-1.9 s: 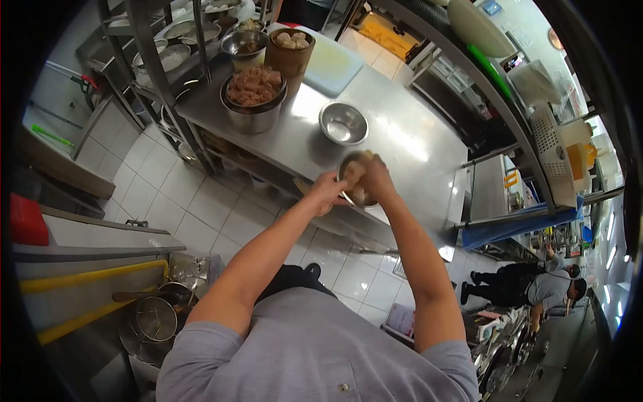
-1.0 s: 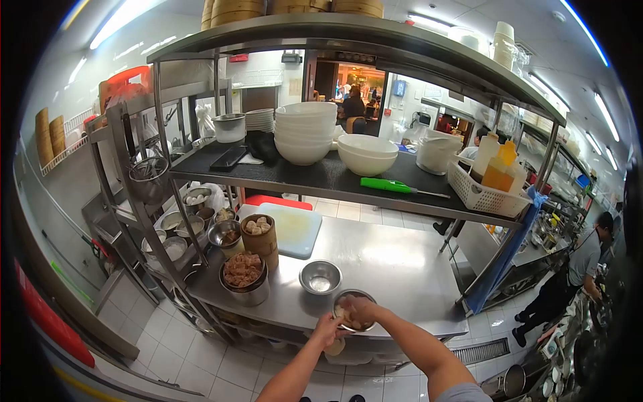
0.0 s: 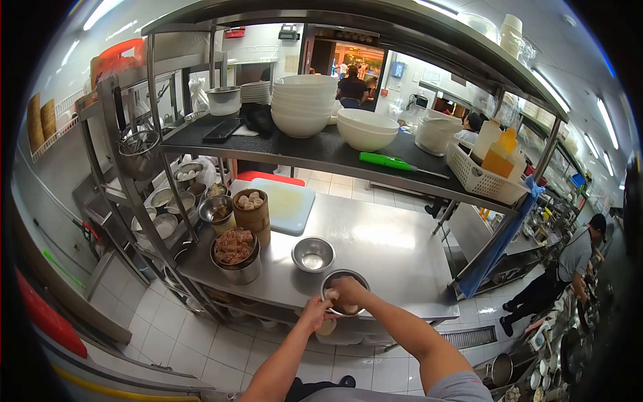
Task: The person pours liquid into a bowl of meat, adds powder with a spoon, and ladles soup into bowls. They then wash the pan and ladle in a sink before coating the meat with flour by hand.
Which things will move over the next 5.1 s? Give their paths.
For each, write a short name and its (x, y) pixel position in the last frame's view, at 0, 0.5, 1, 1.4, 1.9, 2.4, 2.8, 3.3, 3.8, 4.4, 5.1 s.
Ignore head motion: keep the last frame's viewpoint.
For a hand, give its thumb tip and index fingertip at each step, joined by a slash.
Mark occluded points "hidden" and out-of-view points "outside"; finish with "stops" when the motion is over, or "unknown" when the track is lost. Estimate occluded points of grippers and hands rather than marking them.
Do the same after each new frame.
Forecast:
small steel bowl of meat pieces: (345, 292) (340, 294) (329, 296) (330, 298) (328, 300) (303, 307) (241, 309) (176, 305) (143, 284) (111, 252) (109, 218)
left hand: (332, 301)/(333, 296) (329, 302)/(331, 296) (321, 306)/(322, 301) (321, 309)/(323, 303) (320, 311)/(322, 305) (294, 317)/(295, 310) (235, 321)/(236, 316) (177, 320)/(175, 313) (143, 297)/(143, 294) (110, 260)/(111, 259) (105, 226)/(106, 224)
right hand: (333, 304)/(332, 287) (334, 300)/(331, 289) (338, 289)/(335, 283) (330, 298)/(326, 293) (325, 301)/(323, 295) (303, 318)/(290, 301) (243, 320)/(229, 300) (180, 315)/(168, 302) (144, 288)/(138, 282) (107, 246)/(106, 245) (107, 225)/(111, 213)

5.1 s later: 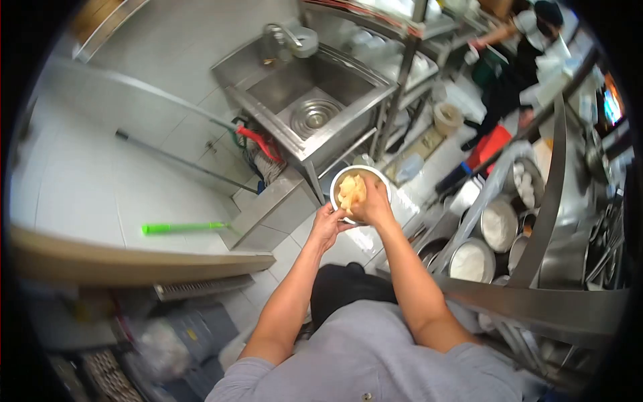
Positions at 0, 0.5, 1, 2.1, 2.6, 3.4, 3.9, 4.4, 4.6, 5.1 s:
small steel bowl of meat pieces: (360, 195) (389, 171) (425, 207) (446, 207) (457, 194) (475, 204) (447, 177) (443, 177) stops
left hand: (345, 211)/(347, 203) (370, 172)/(378, 170) (403, 201)/(413, 202) (428, 199)/(426, 196) (441, 188)/(435, 183) (460, 200)/(457, 196) (432, 172)/(434, 173) (425, 175)/(429, 177) stops
right hand: (351, 207)/(361, 177) (384, 171)/(395, 159) (413, 198)/(427, 192) (467, 258)/(478, 266) (463, 268)/(471, 275) (475, 204)/(490, 206) (438, 186)/(451, 176) (431, 176)/(460, 184) (436, 183)/(454, 185) (439, 183)/(456, 174)

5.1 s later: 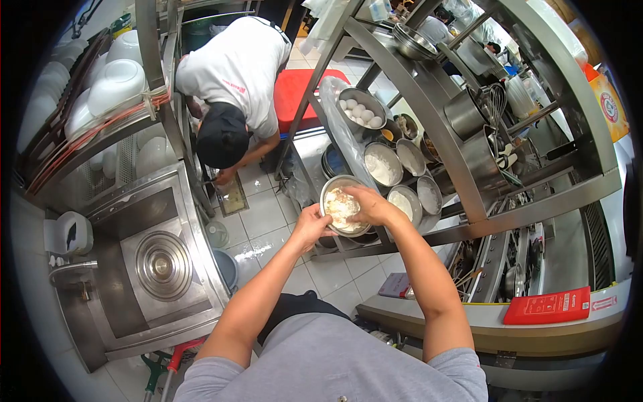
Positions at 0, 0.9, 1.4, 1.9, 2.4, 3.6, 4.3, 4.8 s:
small steel bowl of meat pieces: (348, 206) (369, 208) (365, 206) (349, 199) (347, 194) (342, 207) (370, 255) (445, 295)
left hand: (332, 218)/(335, 210) (354, 218)/(350, 220) (350, 215)/(351, 211) (335, 209)/(336, 206) (335, 211)/(337, 205) (327, 216)/(330, 209) (347, 259)/(350, 253) (420, 295)/(420, 291)
right hand: (350, 212)/(348, 190) (400, 199)/(407, 195) (362, 228)/(358, 192) (353, 202)/(348, 187) (332, 200)/(351, 180) (340, 227)/(331, 195) (376, 271)/(368, 242) (435, 297)/(438, 281)

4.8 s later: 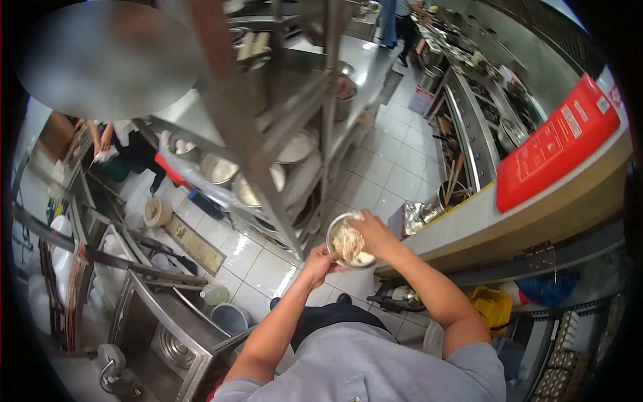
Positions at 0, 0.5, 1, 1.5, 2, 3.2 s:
small steel bowl of meat pieces: (353, 241) (415, 171) (383, 81) (367, 61) hidden hidden
left hand: (338, 254)/(341, 248) (396, 186)/(390, 185) (382, 94)/(378, 93) (380, 100)/(381, 102) (303, 267)/(303, 275) (143, 396)/(147, 391)
right hand: (361, 244)/(348, 225) (427, 167)/(427, 156) (444, 169)/(445, 170) (429, 156)/(430, 157) (366, 185)/(359, 185) (156, 359)/(156, 354)

